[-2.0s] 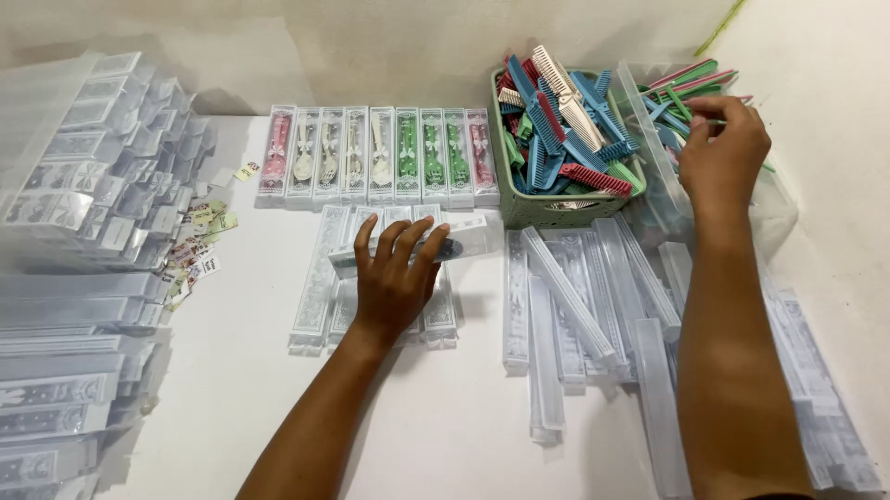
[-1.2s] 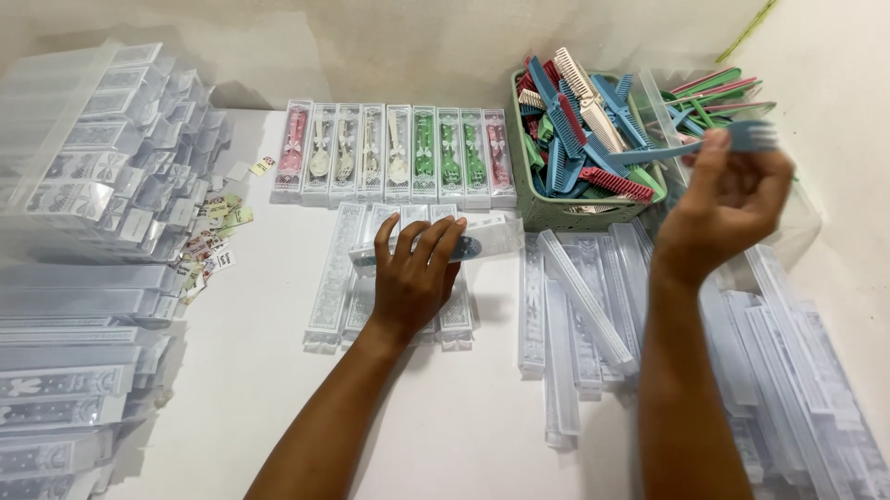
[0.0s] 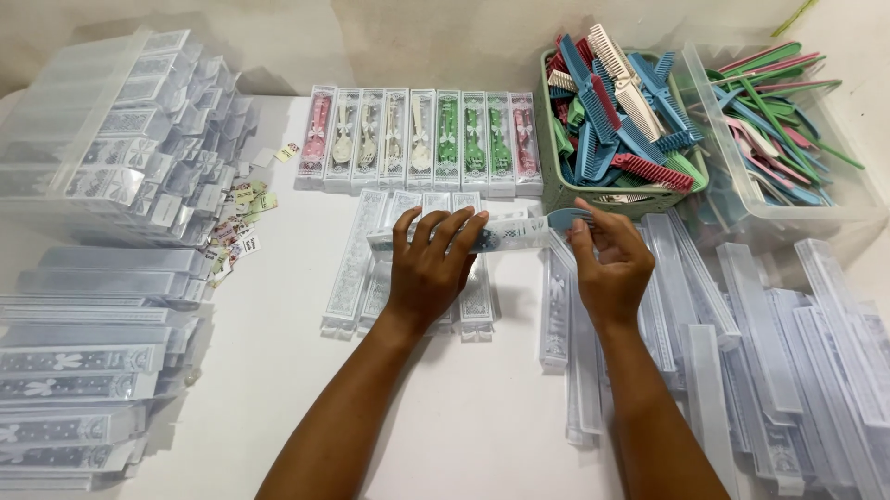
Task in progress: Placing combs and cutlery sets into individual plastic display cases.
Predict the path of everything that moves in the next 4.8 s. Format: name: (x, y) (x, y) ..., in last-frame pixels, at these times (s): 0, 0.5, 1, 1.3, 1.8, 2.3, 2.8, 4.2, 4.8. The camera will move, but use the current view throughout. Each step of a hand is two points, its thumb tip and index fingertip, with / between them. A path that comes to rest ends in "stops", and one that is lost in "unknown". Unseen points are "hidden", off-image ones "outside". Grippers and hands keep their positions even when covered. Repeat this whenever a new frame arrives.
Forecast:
clear display case with blue cutlery: (459, 235) (459, 238) (463, 239) (472, 244) (472, 244) (478, 229) (522, 222) (486, 215) (490, 225)
left hand: (473, 239)/(481, 212) (475, 238)/(486, 214) (492, 248)/(496, 216) (492, 248)/(504, 221) (491, 247)/(503, 219) (490, 238)/(481, 204) (471, 245)/(461, 207) (470, 235)/(465, 194) (474, 242)/(469, 205)
right hand: (577, 222)/(580, 201) (564, 236)/(545, 232) (546, 243)/(534, 240) (533, 246)/(526, 244) (538, 246)/(517, 237) (534, 241)/(522, 223) (586, 215)/(580, 213) (696, 131)/(688, 134) (763, 119)/(765, 108)

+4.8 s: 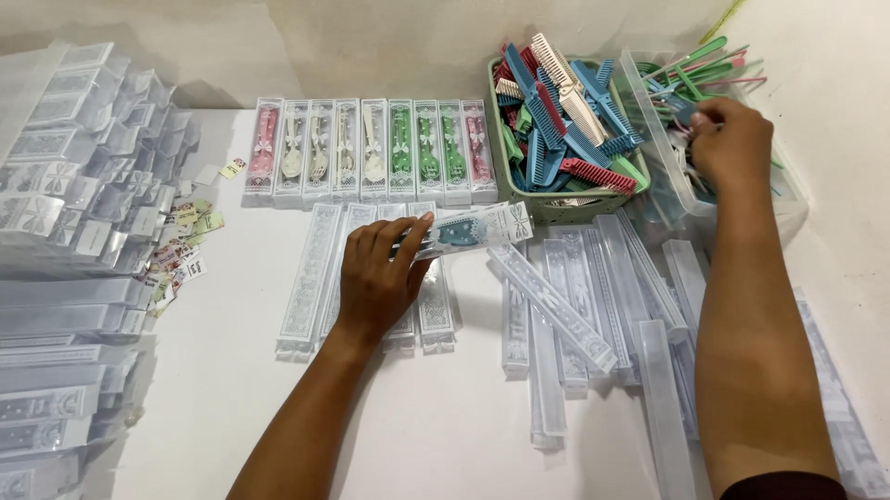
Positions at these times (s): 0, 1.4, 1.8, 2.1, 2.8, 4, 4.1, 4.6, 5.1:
blue plastic chopstick: hidden hidden hidden (720, 92) (717, 136) hidden hidden hidden hidden
right hand: (699, 118)/(700, 108) (676, 125)/(700, 97) (686, 124)/(697, 114) (712, 92)/(723, 87) (730, 132)/(752, 127) (544, 233)/(544, 216) (551, 230)/(561, 204) (604, 175)/(586, 165) (695, 127)/(698, 123)

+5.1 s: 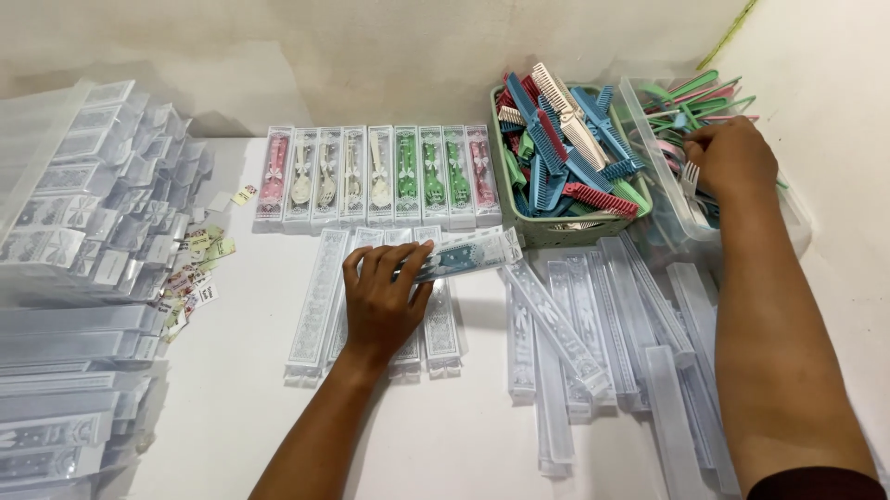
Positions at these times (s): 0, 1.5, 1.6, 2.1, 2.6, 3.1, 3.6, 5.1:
blue plastic chopstick: hidden hidden hidden hidden hidden (716, 115) (714, 101) (536, 252)
right hand: (688, 146)/(692, 143) (686, 151)/(694, 145) (682, 150)/(694, 143) (693, 150)/(693, 142) (692, 134)/(707, 131) (715, 123)/(706, 143) (708, 96)/(706, 108) (575, 237)/(551, 242)

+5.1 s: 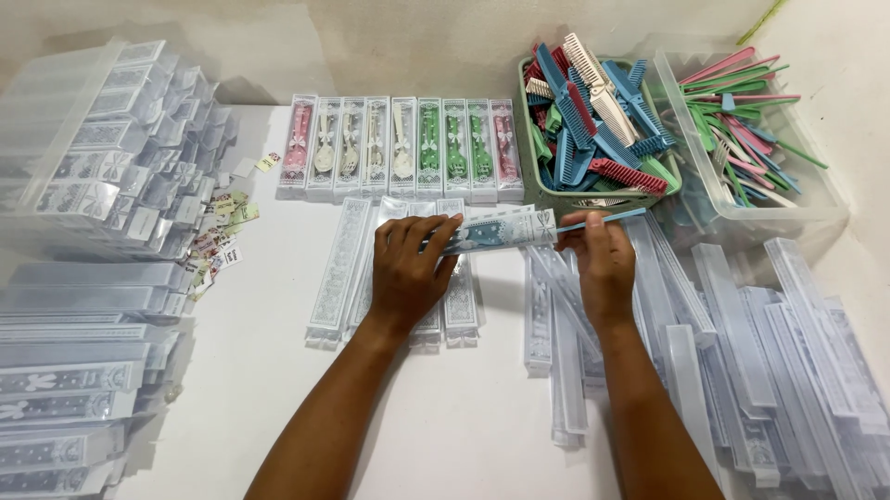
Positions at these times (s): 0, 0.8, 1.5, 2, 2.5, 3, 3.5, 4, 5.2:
left hand: (452, 251)/(457, 216) (451, 248)/(455, 214) (452, 243)/(454, 213) (450, 239)/(451, 209) (451, 235)/(452, 206) (472, 264)/(466, 214) (466, 261)/(459, 213) (469, 258)/(459, 210) (457, 246)/(463, 215)
right hand: (605, 215)/(579, 220) (560, 233)/(564, 222) (553, 228)/(563, 215) (550, 234)/(558, 210) (552, 232)/(546, 216) (556, 230)/(550, 221) (554, 230)/(551, 218) (559, 229)/(545, 219) (550, 227)/(577, 206)

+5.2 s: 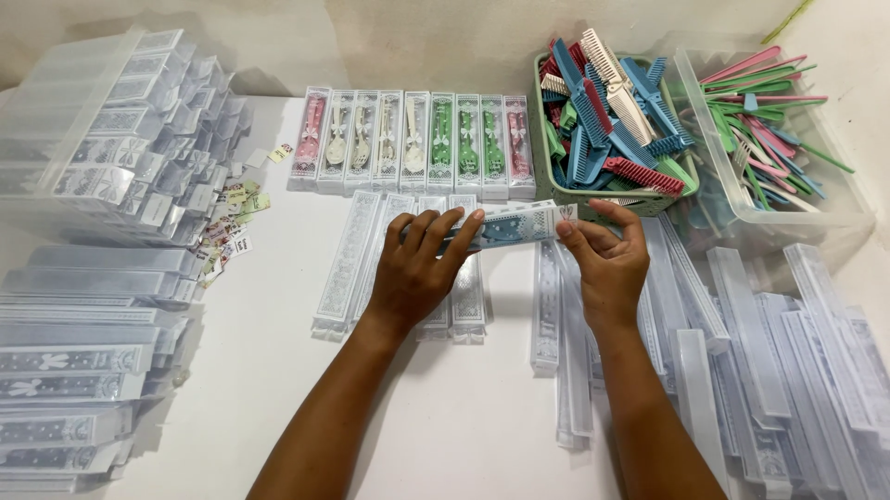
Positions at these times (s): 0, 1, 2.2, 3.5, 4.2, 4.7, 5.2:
clear display case with blue cutlery: (487, 229) (474, 215) (489, 164) (526, 125) stops
empty clear display case: (467, 274) (467, 274) (467, 274) (467, 274) (500, 272) (488, 221) (498, 144)
left hand: (470, 242)/(477, 211) (478, 245)/(469, 205) (479, 243)/(482, 216) (536, 198)/(520, 158) (510, 247)/(471, 263) (503, 207)/(474, 201) (519, 147)/(504, 158)
right hand: (566, 226)/(594, 206) (560, 239)/(540, 223) (534, 244)/(531, 229) (644, 215)/(638, 209) (639, 216)/(631, 211) stops

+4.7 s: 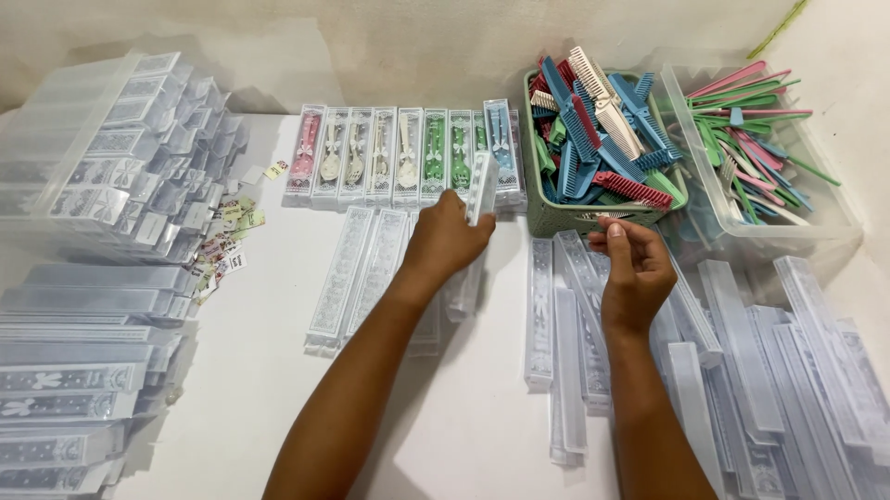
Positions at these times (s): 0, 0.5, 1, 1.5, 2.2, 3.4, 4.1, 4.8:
empty clear display case: (473, 233) (483, 158) (490, 150) (484, 171) (491, 155) (464, 141) (487, 165) (473, 225)
left hand: (489, 219)/(461, 213) (506, 160)/(492, 170) (519, 155)/(498, 159) (515, 177)/(485, 136) (515, 165)/(501, 161) (506, 150)/(470, 145) (521, 176)/(490, 170) (500, 230)/(526, 205)
right hand: (619, 227)/(612, 221) (620, 226)/(612, 221) (618, 227)/(611, 220) (613, 225)/(607, 211) (614, 227)/(602, 218) (619, 224)/(608, 216) (618, 227)/(605, 218) (557, 249)/(536, 230)

